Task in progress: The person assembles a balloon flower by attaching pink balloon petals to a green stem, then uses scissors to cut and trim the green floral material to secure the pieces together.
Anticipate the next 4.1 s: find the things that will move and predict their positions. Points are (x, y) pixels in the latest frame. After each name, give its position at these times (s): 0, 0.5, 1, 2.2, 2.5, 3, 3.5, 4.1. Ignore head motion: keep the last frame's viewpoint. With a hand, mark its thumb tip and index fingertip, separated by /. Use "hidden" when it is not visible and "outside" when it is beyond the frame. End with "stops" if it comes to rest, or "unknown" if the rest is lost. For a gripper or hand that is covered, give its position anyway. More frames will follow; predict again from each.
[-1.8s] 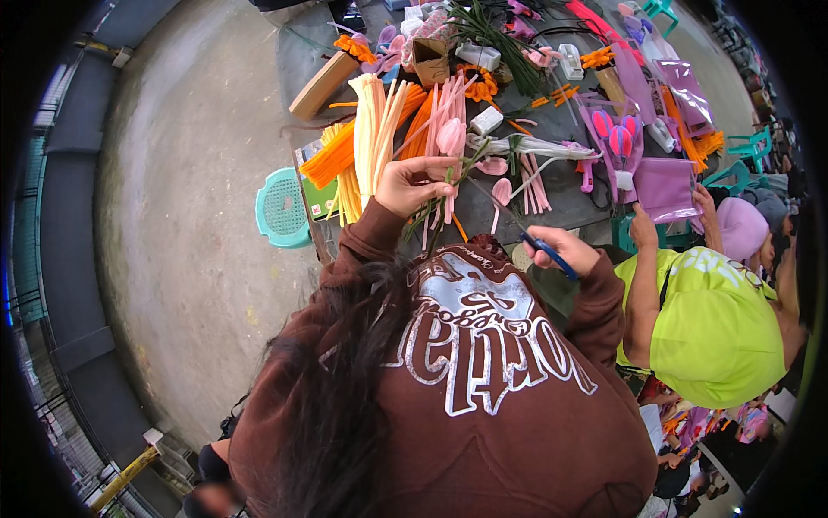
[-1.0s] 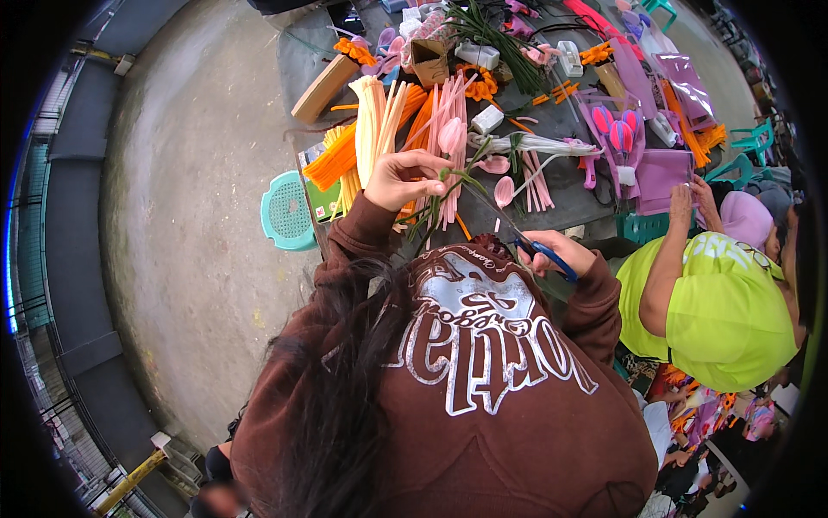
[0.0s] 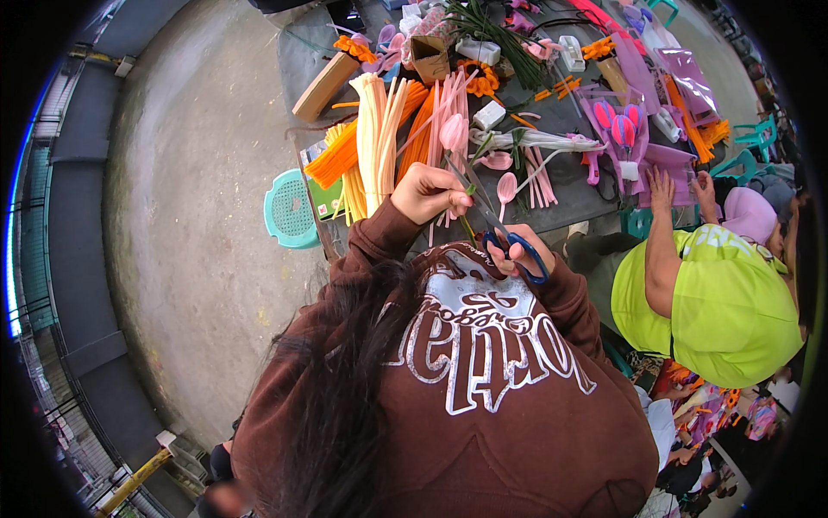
blue-handled scissors: (498, 228) (581, 196) (547, 206) hidden hidden hidden (548, 198) (548, 198)
green pipe cleaner stems: (466, 197) (501, 156) (481, 157) (487, 204) (477, 192) (475, 183) (467, 180) (461, 175)
left hand: (468, 199)/(464, 206) (495, 174)/(495, 165) (468, 181)/(473, 173) (456, 200)/(456, 193) (461, 186)/(461, 180) (467, 178)/(471, 171) (462, 178)/(464, 175) (445, 163)/(449, 167)
right hand: (517, 249)/(504, 258) (583, 199)/(559, 208) (545, 210)/(545, 223) (522, 181)/(518, 170) (505, 191)/(502, 182) (494, 192)/(493, 185) (481, 195)/(484, 175) (478, 199)/(475, 175)

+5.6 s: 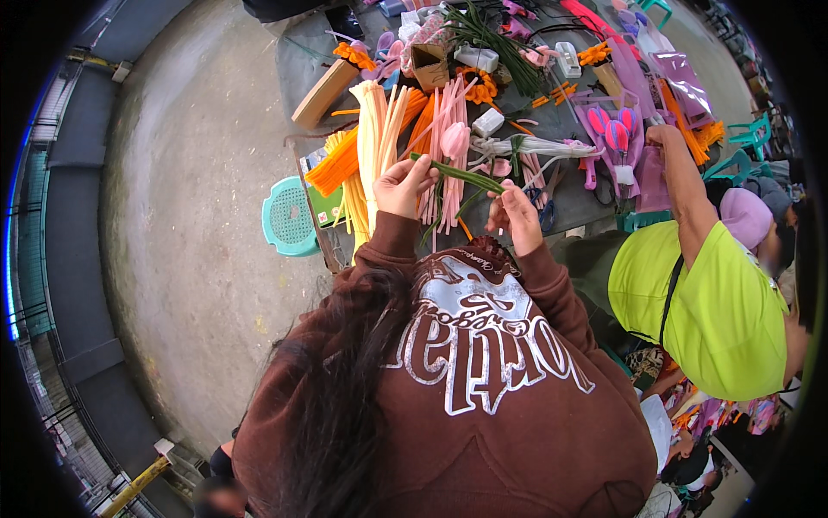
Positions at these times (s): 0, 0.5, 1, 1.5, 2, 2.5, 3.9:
blue-handled scissors: (546, 207) (546, 207) (546, 207) (546, 207) (546, 207) (546, 207) (528, 237)
green pipe cleaner stems: (459, 175) (468, 180) (479, 186) (489, 194) (486, 192) (477, 190) (491, 187)
left hand: (422, 159)/(426, 161) (433, 166)/(427, 159) (480, 214)/(482, 203) (475, 218)/(483, 211) (480, 212)/(485, 202) (481, 216)/(490, 202) (475, 191)/(480, 172)
right hand: (508, 193)/(491, 195) (512, 188)/(503, 193) (487, 200)/(486, 201) (488, 209)/(490, 213) (518, 194)/(528, 191) (521, 214)/(549, 205) (527, 249)/(502, 243)

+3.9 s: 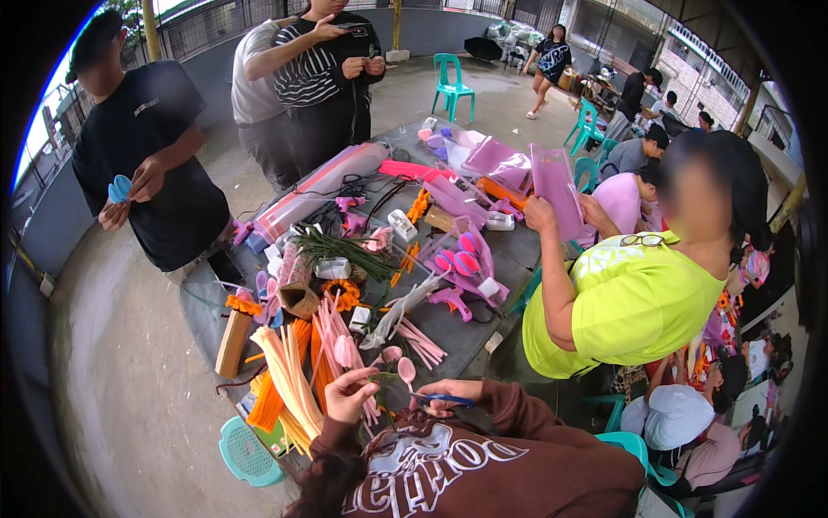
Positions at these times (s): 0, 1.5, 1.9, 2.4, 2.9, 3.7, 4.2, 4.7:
blue-handled scissors: (427, 398) (411, 395) (403, 397) (422, 367) (420, 374) (430, 361) (425, 361) hidden
green pipe cleaner stems: (383, 377) (374, 377) (369, 383) (334, 380) (334, 310) (372, 376) (362, 369) (361, 373)
left hand: (374, 386)/(370, 370) (375, 388)/(386, 377) (373, 387)/(378, 389) (336, 385)/(349, 384) (336, 319)/(348, 314) (366, 385)/(381, 384) (358, 381)/(372, 381) (356, 382)/(370, 381)
right hand: (430, 407)/(414, 410) (411, 403)/(393, 403) (423, 402)/(398, 416) (418, 384)/(411, 370) (413, 381)/(411, 375) (427, 373)/(431, 354) (426, 378)/(432, 355) (414, 376)/(416, 369)

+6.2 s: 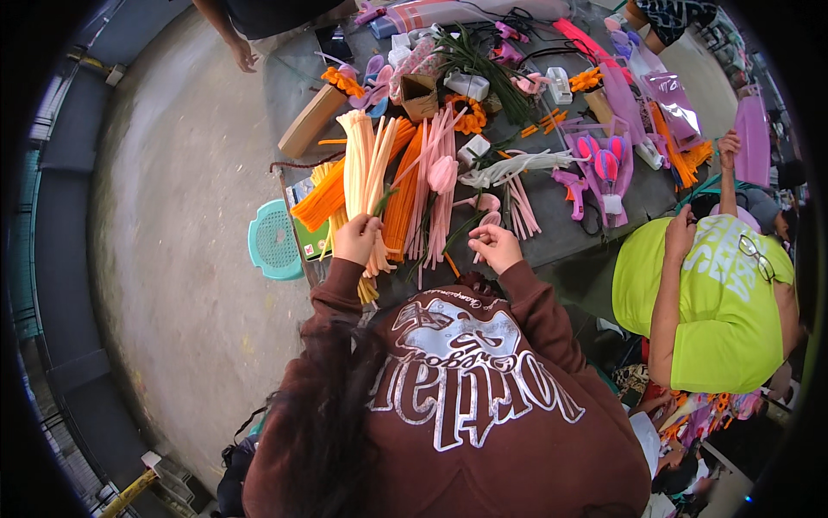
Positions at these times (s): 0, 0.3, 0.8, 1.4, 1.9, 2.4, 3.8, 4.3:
green pipe cleaner stems: (382, 205) (423, 229) (462, 232) (461, 229) (461, 234) (461, 224) (421, 245) (425, 232)
left hand: (376, 220)/(377, 224) (413, 237)/(414, 244) (442, 250)/(445, 256) (441, 243)/(447, 252) (443, 246)/(447, 257) (443, 241)/(449, 251) (417, 255)/(410, 253) (422, 236)/(417, 222)
right hand: (470, 245)/(471, 237) (440, 250)/(436, 239) (473, 219)/(465, 221) (483, 219)/(480, 207) (484, 218)/(482, 213) (489, 214)/(477, 209) (474, 228)/(470, 225) (485, 196)/(492, 187)

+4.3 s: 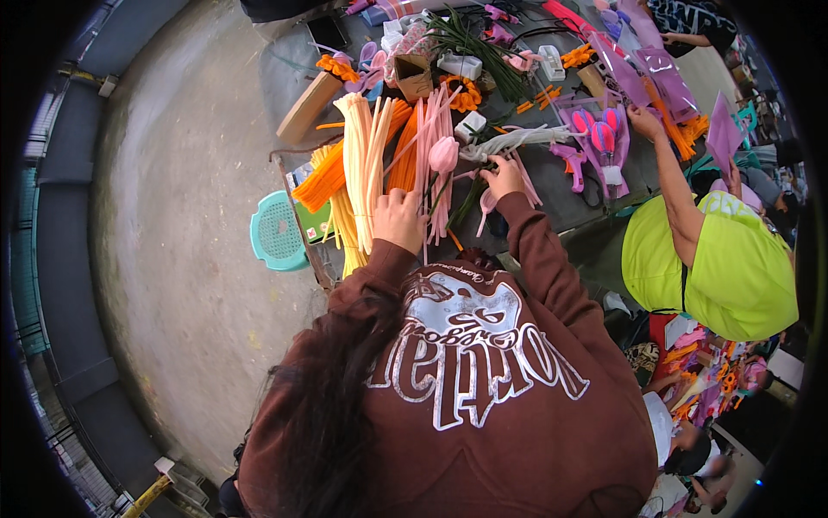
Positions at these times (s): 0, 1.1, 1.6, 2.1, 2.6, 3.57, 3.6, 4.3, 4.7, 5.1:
green pipe cleaner stems: (427, 207) (470, 199) (444, 202) (454, 208) (463, 217) (450, 207) (451, 209) (439, 198) (457, 202) (457, 201)
left hand: (424, 212)/(418, 198) (451, 211)/(450, 205) (444, 206)/(441, 193) (441, 203)/(443, 200) (445, 214)/(447, 214) (436, 208)/(435, 205) (435, 210)/(433, 205) (426, 222)/(436, 219) (442, 209)/(436, 202) (454, 222)/(450, 222)
right hand: (485, 173)/(491, 164) (479, 188)/(473, 178) (468, 210)/(460, 197) (464, 219)/(463, 200) (474, 225)/(473, 211) (461, 217)/(465, 222) (461, 219)/(465, 223) (477, 197)/(475, 192) (478, 194)/(479, 191) (469, 193)/(466, 189)

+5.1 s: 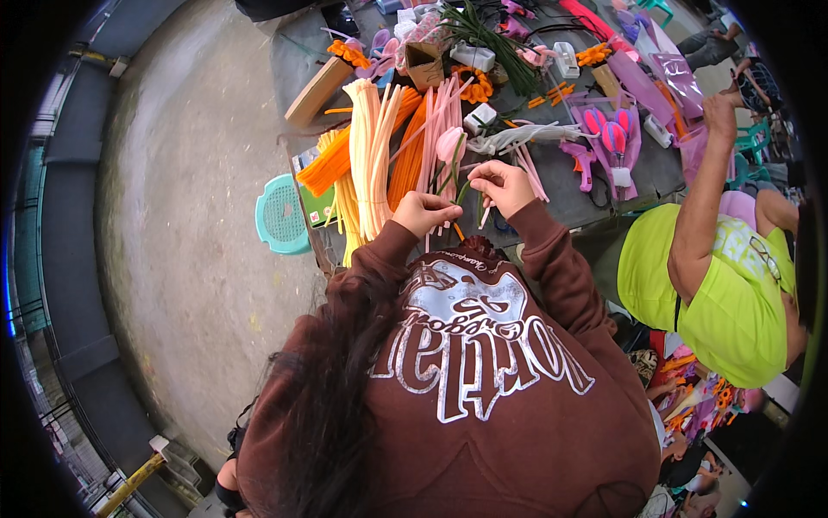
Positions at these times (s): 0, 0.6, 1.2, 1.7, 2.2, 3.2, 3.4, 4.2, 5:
green pipe cleaner stems: (462, 192) (462, 193) (467, 208) (469, 217) (469, 199) (474, 179) (470, 187) (467, 198) (461, 217)
left hand: (458, 213)/(454, 213) (464, 216)/(459, 219) (466, 233)/(465, 237) (467, 234)/(465, 236) (464, 219)/(458, 216) (466, 198)/(468, 181) (474, 204)/(473, 185) (469, 204)/(480, 182) (461, 215)/(473, 194)
right hand: (474, 184)/(472, 180) (467, 181)/(465, 175) (472, 203)/(458, 201) (476, 194)/(464, 200) (473, 195)/(472, 193) (488, 164)/(482, 162) (482, 174)/(478, 169) (477, 204)/(472, 198) (470, 218)/(467, 212)

